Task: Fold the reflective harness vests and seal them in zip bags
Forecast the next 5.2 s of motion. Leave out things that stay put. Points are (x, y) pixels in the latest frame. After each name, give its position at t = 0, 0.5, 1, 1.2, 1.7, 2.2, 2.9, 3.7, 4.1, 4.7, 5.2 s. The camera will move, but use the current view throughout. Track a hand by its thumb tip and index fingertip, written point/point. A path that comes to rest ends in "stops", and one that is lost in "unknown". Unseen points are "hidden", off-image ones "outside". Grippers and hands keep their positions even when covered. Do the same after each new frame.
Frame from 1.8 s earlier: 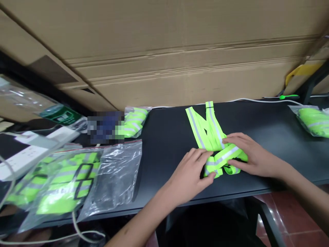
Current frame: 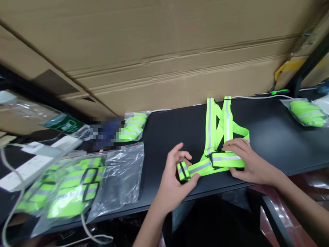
neon green reflective harness vest: (218, 144) (218, 145) (215, 147) (213, 148) (208, 149) (209, 147) (214, 150) (216, 148) (217, 146) (209, 143) (199, 143)
left hand: (194, 170)/(185, 146) (188, 170)/(190, 159) (192, 181)/(194, 165) (187, 184)/(189, 168) (188, 185)/(192, 171) (190, 194)/(198, 177) (217, 180)/(218, 162) (213, 179)/(217, 167) (222, 179)/(223, 165) (209, 172)/(210, 163) (199, 170)/(202, 161)
right hand: (231, 166)/(221, 153) (261, 147)/(277, 136) (211, 150)/(202, 139) (206, 138)/(200, 128) (215, 157)/(211, 139) (217, 146)/(213, 136) (226, 175)/(220, 172) (250, 169)/(240, 164) (237, 173)/(229, 164) (225, 173)/(217, 164) (215, 169)/(208, 162)

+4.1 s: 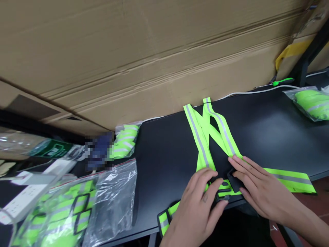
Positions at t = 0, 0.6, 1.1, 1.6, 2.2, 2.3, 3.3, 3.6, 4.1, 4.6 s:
neon green reflective harness vest: (215, 156) (206, 153) (195, 155) (196, 150) (195, 154) (196, 154) (204, 157) (202, 156) (199, 162) (200, 162)
left hand: (222, 199)/(223, 182) (208, 188)/(209, 176) (197, 187)/(200, 176) (198, 187)/(200, 174) (208, 197)/(198, 166) (207, 197)/(198, 165) (210, 197)/(215, 185) (208, 197)/(214, 181) (208, 196)/(212, 189) (202, 200)/(207, 187)
right hand: (240, 187)/(231, 176) (226, 188)/(217, 176) (214, 185)/(206, 176) (212, 182)/(203, 173) (209, 189)/(192, 174) (209, 190)/(192, 174) (262, 173)/(269, 175) (262, 165)/(266, 160) (232, 184)/(222, 183) (216, 198)/(200, 189)

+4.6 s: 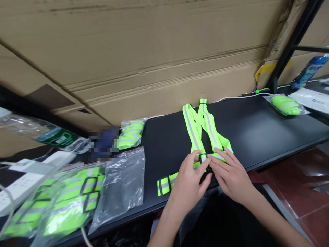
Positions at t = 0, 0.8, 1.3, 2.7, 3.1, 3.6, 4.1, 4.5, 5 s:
neon green reflective harness vest: (203, 141) (204, 140) (206, 142) (212, 128) (211, 127) (208, 140) (206, 139) (208, 147) (208, 137)
left hand: (206, 171)/(209, 159) (208, 169)/(214, 162) (181, 190)/(179, 170) (247, 153)/(243, 140) (235, 152)/(238, 127) outside/(229, 235) (209, 205)/(206, 188) (208, 188)/(213, 178) (203, 154)/(205, 149)
right hand: (217, 168)/(204, 161) (231, 162)/(219, 152) (213, 182)/(208, 164) (236, 180)/(228, 175) (239, 160)/(233, 151) (230, 170)/(222, 161) (227, 179)/(221, 157) (239, 176)/(226, 169) (223, 151)/(222, 153)

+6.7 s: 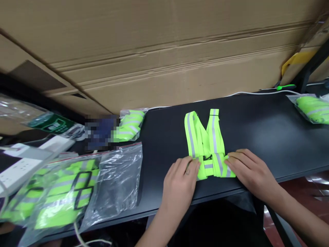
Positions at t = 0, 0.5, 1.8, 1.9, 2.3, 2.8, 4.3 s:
neon green reflective harness vest: (207, 150) (211, 171) (213, 164) (213, 164) (216, 178) (215, 154) (214, 171)
left hand: (197, 166)/(199, 163) (195, 208)/(204, 193) (200, 155)/(197, 152) (200, 155)/(198, 154) (209, 187)/(206, 176) (205, 138)/(204, 143) unknown
right hand: (229, 167)/(226, 164) (242, 203)/(230, 191) (223, 155)/(226, 151) (222, 157)/(224, 153) (226, 196)/(226, 175) (220, 144)/(217, 141) (214, 206)/(208, 168)

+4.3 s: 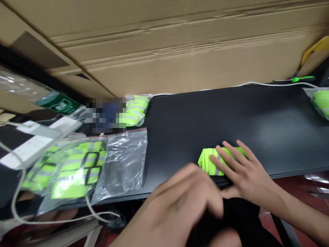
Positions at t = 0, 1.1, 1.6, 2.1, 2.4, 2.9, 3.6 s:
neon green reflective harness vest: (218, 161) (213, 152) (206, 140) (213, 141) (225, 134) (225, 142) (217, 145)
clear zip bag with red seal: (123, 163) (123, 163) (123, 163) (127, 165) (169, 158) (181, 153) (197, 146)
right hand: (217, 193)/(213, 157) (212, 155)/(212, 141) (203, 136)/(213, 134) (201, 140)/(212, 136) (211, 128)/(223, 131) (210, 133)/(225, 136) (217, 128)/(213, 125)

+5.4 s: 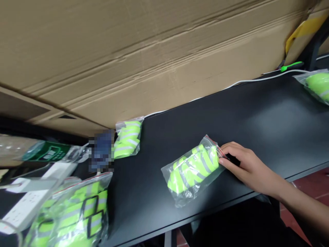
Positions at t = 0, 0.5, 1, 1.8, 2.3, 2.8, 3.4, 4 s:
neon green reflective harness vest: (194, 169) (198, 170) (198, 148) (198, 162) (200, 167) (197, 168) (193, 172) (190, 167)
clear zip bag with red seal: (193, 171) (196, 173) (184, 155) (194, 160) (194, 167) (190, 167) (184, 173) (182, 166)
right hand: (222, 159)/(219, 162) (223, 150)/(216, 145) (218, 120)/(210, 121) (193, 160)/(187, 145) (199, 149)/(200, 146) (197, 148)/(189, 140) (199, 139)/(201, 139) (204, 129)/(204, 127)

